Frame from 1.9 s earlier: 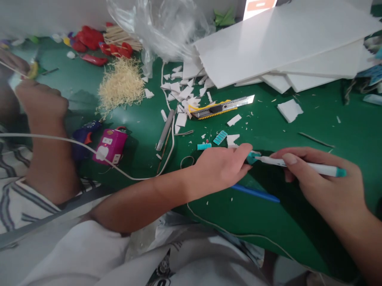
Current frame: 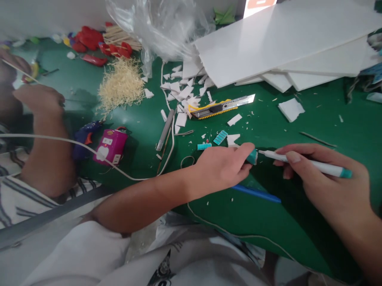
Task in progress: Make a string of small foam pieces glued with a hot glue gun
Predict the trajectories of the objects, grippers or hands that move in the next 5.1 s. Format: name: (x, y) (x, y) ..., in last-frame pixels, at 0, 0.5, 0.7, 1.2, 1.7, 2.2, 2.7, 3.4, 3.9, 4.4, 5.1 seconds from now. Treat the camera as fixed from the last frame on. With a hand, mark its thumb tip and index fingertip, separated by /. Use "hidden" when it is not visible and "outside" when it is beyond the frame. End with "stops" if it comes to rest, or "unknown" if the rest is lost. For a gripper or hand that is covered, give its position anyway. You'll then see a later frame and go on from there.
white marker with teal ends: (306, 163) (305, 167) (304, 166) (321, 164) (315, 175) (329, 178) (314, 180) (310, 171) (322, 177) (280, 197) (274, 195)
grey pen: (165, 130) (165, 130) (165, 130) (165, 130) (165, 130) (165, 130) (165, 130) (165, 130) (165, 130) (165, 130) (171, 120)
left hand: (247, 164)/(247, 151) (246, 164)/(247, 151) (246, 163)/(247, 151) (251, 164)/(251, 146) (249, 149)/(259, 140) (250, 151)/(258, 145) (255, 161)/(264, 152) (279, 175)/(257, 170) (281, 174)/(269, 171) (256, 191)/(249, 189) (180, 113)/(175, 110)
right hand: (282, 152)/(277, 154) (281, 152)/(276, 157) (279, 152)/(276, 157) (297, 149)/(287, 154) (308, 172)/(290, 161) (325, 171)/(302, 166) (303, 174)/(287, 168) (308, 173)/(287, 164) (329, 176)/(293, 167) (341, 141)/(313, 151) (304, 142)/(294, 154)

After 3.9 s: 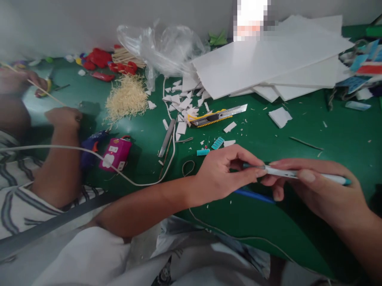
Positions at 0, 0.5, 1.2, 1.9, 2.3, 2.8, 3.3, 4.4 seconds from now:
white marker with teal ends: (301, 175) (272, 197) (265, 193) stops
grey pen: (167, 138) (167, 138) (172, 128) (177, 118) (280, 176) (300, 186) (297, 198) (328, 161)
left hand: (269, 174)/(260, 172) (251, 192)/(246, 191) (181, 122)/(176, 120) (175, 133)/(171, 133) (267, 180)/(253, 173) (263, 188)/(251, 184) (273, 202)/(240, 194) (250, 169)/(241, 161)
right hand: (305, 173)/(278, 167) (316, 144)/(297, 153) (289, 146)/(283, 156) (287, 149)/(281, 155) (279, 184)/(276, 169) (283, 191)/(275, 180) (270, 203)/(264, 192) (302, 148)/(294, 142)

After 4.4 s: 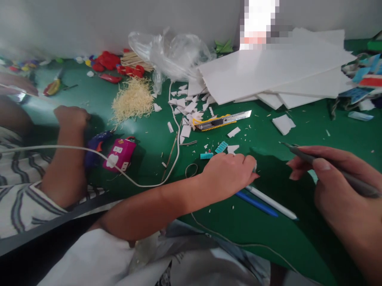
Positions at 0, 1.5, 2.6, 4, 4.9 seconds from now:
grey pen: (331, 170) (298, 175) (296, 173) (297, 175) (293, 175)
right hand: (305, 156)/(297, 149) (273, 164)/(275, 164) (272, 162)/(273, 164) (270, 164)/(273, 167) (268, 164)/(268, 165)

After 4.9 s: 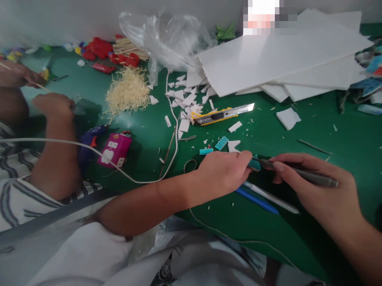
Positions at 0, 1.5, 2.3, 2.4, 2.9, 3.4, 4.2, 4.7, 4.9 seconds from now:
grey pen: (298, 172) (305, 176) (309, 179) (308, 178) (303, 176) (303, 176) (304, 178) (299, 175) (297, 174)
right hand: (272, 161)/(271, 162) (276, 162)/(278, 164) (280, 165)/(280, 170) (280, 165)/(280, 170) (275, 162)/(276, 165) (274, 164)/(276, 167) (277, 167)/(276, 172) (271, 162)/(272, 164) (270, 162)/(272, 165)

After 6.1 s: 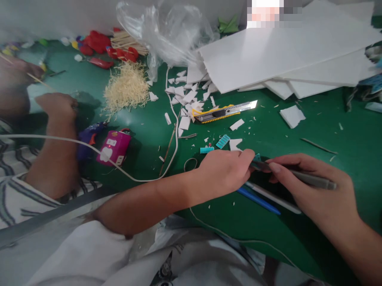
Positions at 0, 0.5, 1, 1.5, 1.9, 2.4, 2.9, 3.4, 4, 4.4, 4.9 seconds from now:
grey pen: (295, 175) (308, 177) (307, 178) (324, 187) (310, 188) (306, 184) (311, 193) (283, 150) (190, 141) stops
left hand: (246, 166)/(245, 161) (248, 167)/(245, 161) (251, 168)/(245, 160) (241, 163)/(260, 137) (248, 173)/(268, 138) (273, 187)/(277, 168) (276, 194)/(290, 161) (249, 151)/(249, 149) (180, 149)/(180, 147) (182, 150)/(179, 147) (181, 135)/(182, 138)
right hand: (268, 164)/(270, 165) (276, 162)/(278, 168) (279, 161)/(279, 167) (298, 179)/(290, 175) (290, 183)/(279, 178) (295, 188)/(291, 176) (296, 198)/(294, 184) (342, 167)/(315, 148) (300, 161)/(293, 160) (298, 162)/(291, 160) (296, 162)/(288, 161)

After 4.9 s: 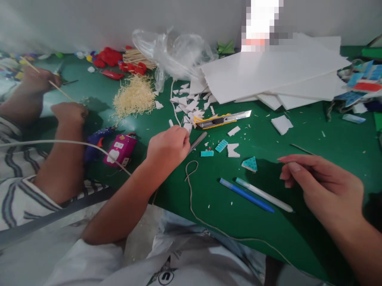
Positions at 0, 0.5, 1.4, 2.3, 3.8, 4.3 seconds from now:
white marker with teal ends: (264, 195) (264, 195) (264, 195) (264, 195) (266, 205) (268, 193)
thin beige string: (215, 229) (215, 229) (215, 229) (215, 229) (208, 186) (209, 191)
left hand: (184, 139)/(184, 142) (183, 133)/(186, 133) (245, 241)/(247, 235) (258, 241)/(248, 230) (181, 196)/(178, 194) (191, 212)/(200, 210)
right hand: (284, 163)/(278, 162) (284, 162)/(278, 161) (286, 162)/(279, 159) (290, 193)/(274, 191) (265, 224)/(263, 231) (256, 206)/(264, 199)

